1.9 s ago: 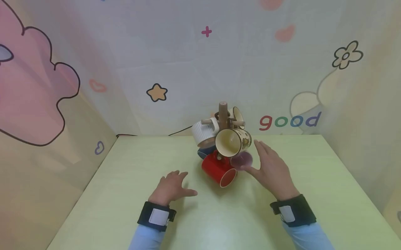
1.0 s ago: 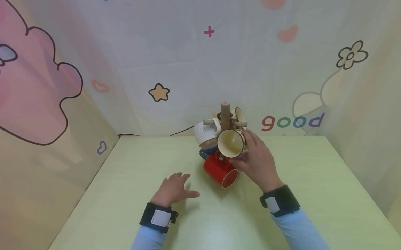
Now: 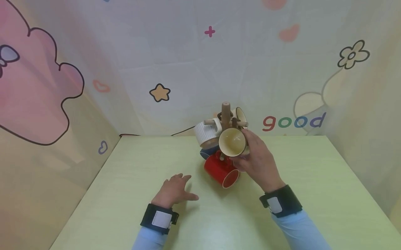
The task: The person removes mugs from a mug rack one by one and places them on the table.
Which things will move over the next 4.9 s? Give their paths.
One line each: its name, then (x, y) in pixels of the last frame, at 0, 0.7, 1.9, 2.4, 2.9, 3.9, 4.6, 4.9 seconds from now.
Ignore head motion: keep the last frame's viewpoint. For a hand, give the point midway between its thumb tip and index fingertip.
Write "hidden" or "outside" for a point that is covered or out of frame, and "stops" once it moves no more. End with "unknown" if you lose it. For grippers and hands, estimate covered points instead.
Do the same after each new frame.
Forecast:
cream patterned mug with brown handle: (234, 142) (254, 142) (240, 190) (229, 206) (230, 208) (197, 193) (166, 166) (156, 155)
left hand: (198, 183) (200, 184) (211, 177) (224, 193) (220, 197) (189, 191) (163, 169) (156, 160)
right hand: (237, 144) (256, 145) (243, 180) (231, 195) (231, 193) (269, 175) unknown

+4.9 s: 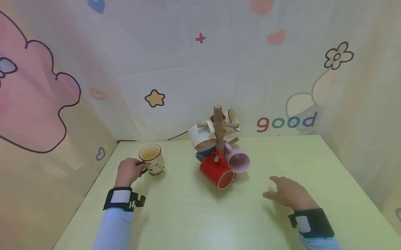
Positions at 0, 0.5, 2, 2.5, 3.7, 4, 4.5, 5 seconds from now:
cream patterned mug with brown handle: (152, 159) (140, 149) (135, 153) stops
left hand: (152, 164) (142, 154) (135, 167) (146, 167) (202, 127) stops
right hand: (265, 183) (267, 185) (265, 185) (264, 181) (240, 136) (236, 133) stops

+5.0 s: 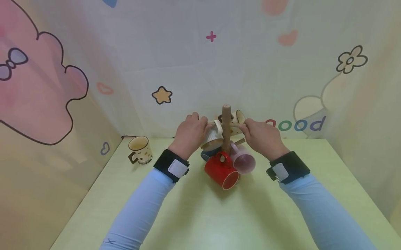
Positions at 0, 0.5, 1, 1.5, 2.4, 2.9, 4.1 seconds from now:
white ribbed mug: (212, 137) (212, 137) (218, 140) (222, 140) (221, 142) stops
wooden mug rack: (226, 133) (227, 134) (229, 131) (229, 126) (229, 122) (229, 119) (229, 119)
left hand: (210, 127) (211, 127) (214, 128) (219, 129) (212, 120) (213, 109) (218, 111)
right hand: (243, 131) (243, 131) (245, 126) (245, 122) (253, 119) (229, 133) (226, 134)

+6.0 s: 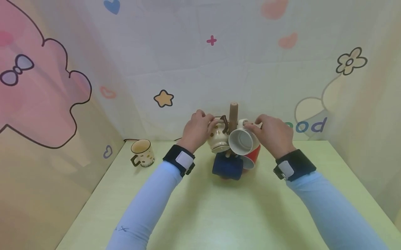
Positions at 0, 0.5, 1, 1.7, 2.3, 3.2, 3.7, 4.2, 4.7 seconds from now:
white ribbed mug: (242, 140) (243, 140) (243, 140) (242, 141) (242, 139) (264, 153) (265, 171) (243, 201) (237, 215)
left hand: (217, 122) (205, 132) (196, 164) (196, 172) (197, 173) (201, 179) (205, 182) (218, 184) (228, 204)
right hand: (251, 127) (261, 131) (254, 143) (245, 143) (245, 143) (263, 155) (263, 168) (244, 193) (238, 205)

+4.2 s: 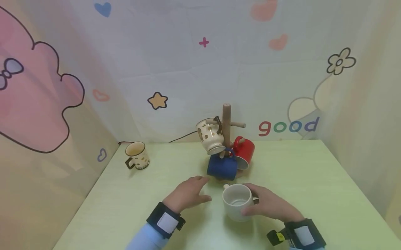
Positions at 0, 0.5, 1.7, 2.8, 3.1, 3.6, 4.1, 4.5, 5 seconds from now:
white ribbed mug: (237, 201) (231, 215) (203, 193) (161, 155) (158, 156) (158, 158) (155, 157) stops
left hand: (212, 185) (223, 205) (196, 191) (163, 161) (161, 160) (162, 163) (161, 169) (169, 167) (189, 142)
right hand: (238, 193) (233, 206) (253, 191) (258, 194) (258, 194) (257, 195) (256, 195) (256, 192) (254, 169)

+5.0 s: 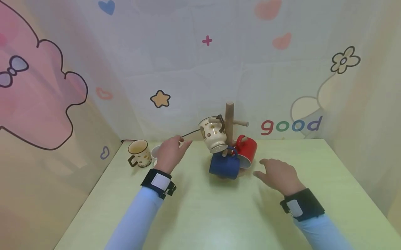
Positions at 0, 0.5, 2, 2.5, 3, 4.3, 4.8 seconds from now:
wooden mug rack: (229, 131) (229, 131) (229, 131) (229, 130) (229, 126) (228, 121) (228, 115)
left hand: (191, 140) (210, 123) (214, 124) (215, 123) (217, 125) (208, 115) (214, 108)
right hand: (256, 168) (244, 130) (243, 128) (244, 125) (245, 122) (242, 117) (223, 131)

